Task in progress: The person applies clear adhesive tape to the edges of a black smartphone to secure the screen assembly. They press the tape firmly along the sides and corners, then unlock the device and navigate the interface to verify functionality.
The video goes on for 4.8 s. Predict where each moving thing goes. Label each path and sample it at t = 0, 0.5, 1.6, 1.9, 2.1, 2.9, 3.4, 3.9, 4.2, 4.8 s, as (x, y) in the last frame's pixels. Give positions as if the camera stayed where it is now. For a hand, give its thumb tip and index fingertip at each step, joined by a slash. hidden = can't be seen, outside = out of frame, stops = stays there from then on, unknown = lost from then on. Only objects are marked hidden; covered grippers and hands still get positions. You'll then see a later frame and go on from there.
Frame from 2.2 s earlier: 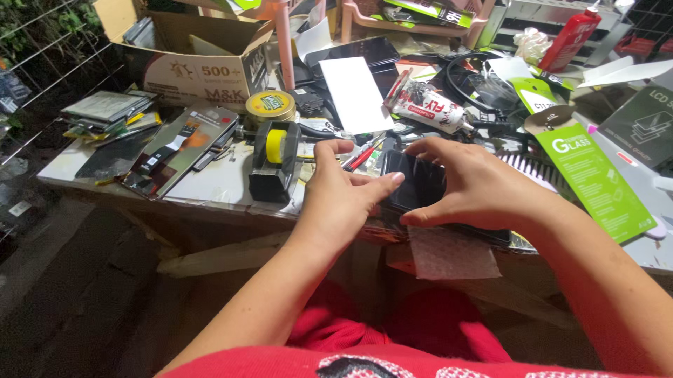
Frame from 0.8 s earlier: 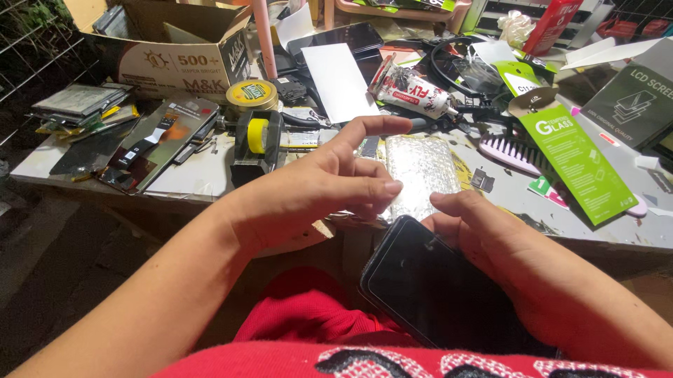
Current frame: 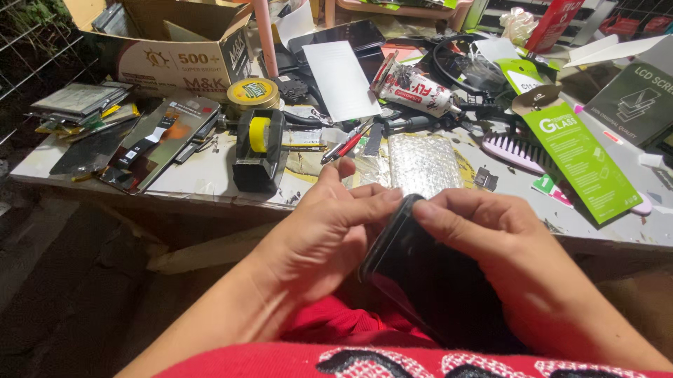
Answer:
black smartphone: (436, 281) (410, 259) (323, 231) (325, 229) (323, 229) (418, 270) (432, 282) (431, 261) (449, 252) (478, 287)
strip of clear tape: hidden hidden hidden hidden hidden (341, 190) (397, 200) (425, 173) (467, 157) (501, 176)
left hand: (390, 194)/(362, 159) (379, 186)/(401, 185) (261, 143)/(256, 152) (247, 152)/(249, 168) (245, 175)/(248, 189) (311, 190)/(322, 181) (388, 195)/(405, 75) (382, 185)/(370, 105) (411, 176)/(388, 141) (455, 232)/(464, 220)
right hand: (429, 213)/(405, 225) (386, 174)/(394, 130) (266, 189)/(264, 160) (268, 186)/(265, 160) (268, 187)/(264, 163) (398, 191)/(380, 213) (420, 175)/(386, 186) (405, 202)/(380, 198) (446, 183)/(419, 179) (478, 202)/(438, 200)

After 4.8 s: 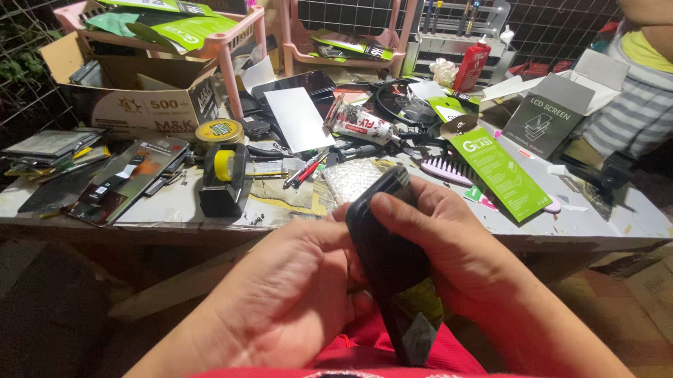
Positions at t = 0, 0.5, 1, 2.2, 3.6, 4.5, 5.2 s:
black smartphone: (395, 265) (379, 237) (330, 233) (339, 196) (258, 204) (253, 209) (328, 231)
left hand: (370, 221)/(381, 215) (355, 242)/(345, 246) (249, 202)/(256, 215) (397, 275)/(332, 170) (212, 174)/(224, 185) (217, 228)/(215, 234) (268, 184)/(242, 130)
right hand: (382, 197)/(364, 204) (381, 158)/(368, 181) (316, 205)/(317, 200) (361, 132)/(305, 153) (241, 161)/(231, 193) (238, 164)/(228, 193) (325, 149)/(297, 183)

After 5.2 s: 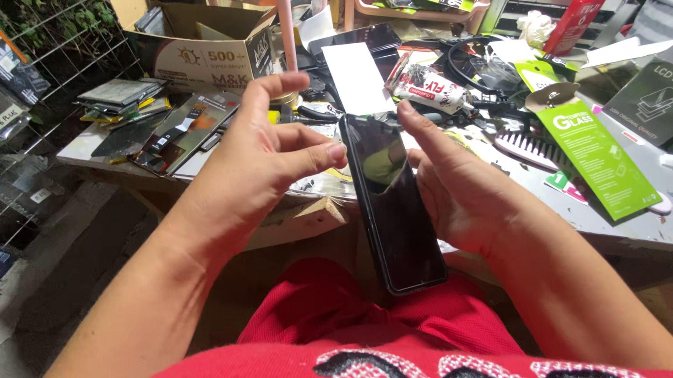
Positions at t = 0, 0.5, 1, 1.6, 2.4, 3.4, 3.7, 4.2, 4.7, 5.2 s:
black smartphone: (392, 205) (386, 216) (388, 215) (409, 225) (410, 226) (326, 230) (326, 243) (326, 243) (390, 195) (414, 181)
left hand: (337, 147)/(310, 84) (337, 149)/(290, 39) (345, 158)/(308, 95) (355, 149)/(327, 117) (349, 160)/(363, 169) (263, 137)/(269, 154) (265, 133)/(270, 148) (267, 168)/(271, 178) (234, 117)/(236, 115) (358, 108)/(315, 9)
right hand: (402, 111)/(361, 149) (366, 151)/(345, 168) (373, 148)/(366, 184) (376, 139)/(356, 183) (375, 138)/(357, 188) (288, 248)/(290, 148) (285, 264)/(295, 153) (283, 263)/(295, 152) (383, 141)/(359, 183) (424, 130)/(399, 153)

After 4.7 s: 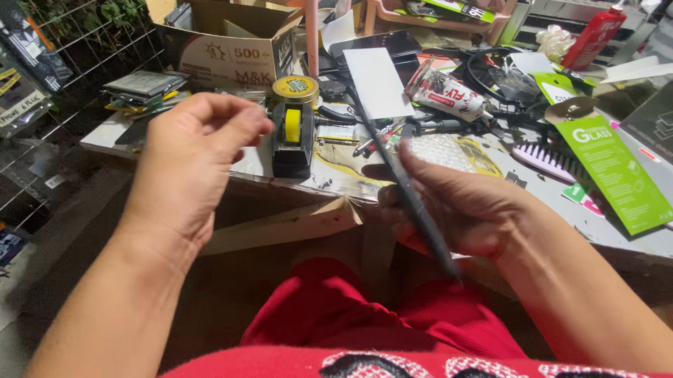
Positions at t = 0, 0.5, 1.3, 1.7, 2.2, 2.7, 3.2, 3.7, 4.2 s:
black smartphone: (408, 194) (433, 181) (442, 176) (467, 190) (470, 190) (480, 188) (458, 197) (422, 217) (385, 195)
left hand: (262, 109)/(263, 108) (387, 105)/(348, 8) (402, 120)/(359, 51) (423, 117)/(376, 70) (433, 123)/(366, 110) (403, 112)/(353, 84) (343, 115)/(356, 120) (354, 115)/(363, 125) (268, 116)/(267, 131)
right hand: (405, 141)/(378, 181) (447, 132)/(419, 154) (444, 119)/(417, 146) (457, 118)/(424, 149) (464, 127)/(414, 141) (451, 138)/(393, 145) (440, 150)/(379, 158) (408, 188)/(389, 212) (377, 177)/(367, 197)

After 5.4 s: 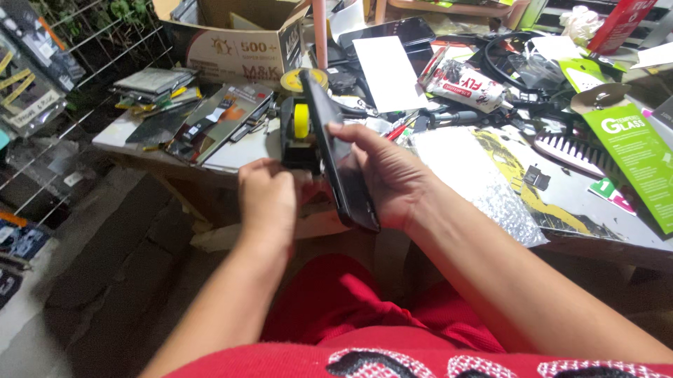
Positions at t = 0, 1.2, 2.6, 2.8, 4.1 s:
black smartphone: (339, 155) (387, 168) (363, 154) (360, 157) (439, 146)
left hand: (300, 173)/(284, 159) (343, 110)/outside (306, 126)/(314, 133) (303, 139)/(312, 135) (376, 88)/outside
right hand: (335, 124)/(315, 154) (374, 110)/(360, 141) (350, 108)/(332, 148) (347, 109)/(341, 154) (443, 105)/(418, 118)

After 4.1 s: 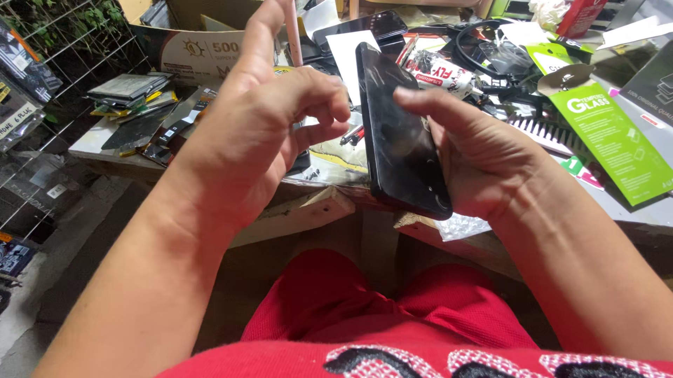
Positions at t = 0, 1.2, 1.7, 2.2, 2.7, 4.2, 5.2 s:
black smartphone: (402, 136) (388, 131) (388, 148) (412, 137) (400, 120) (340, 104) (395, 61)
black tape dispenser with yellow roll: (298, 158) (298, 158) (298, 158) (298, 158) (289, 134) (287, 135) hidden
left hand: (329, 84)/outside (350, 99)/(333, 92) (364, 120)/(373, 118) (326, 149)/(231, 98) (285, 160)/(239, 68) (253, 128)/(244, 133) (318, 73)/(323, 99)
right hand: (399, 96)/(380, 111) (381, 94)/(357, 122) (379, 121)/(360, 139) (406, 117)/(386, 127) (386, 119)/(379, 92) (329, 82)/(334, 91) (369, 65)/(379, 41)

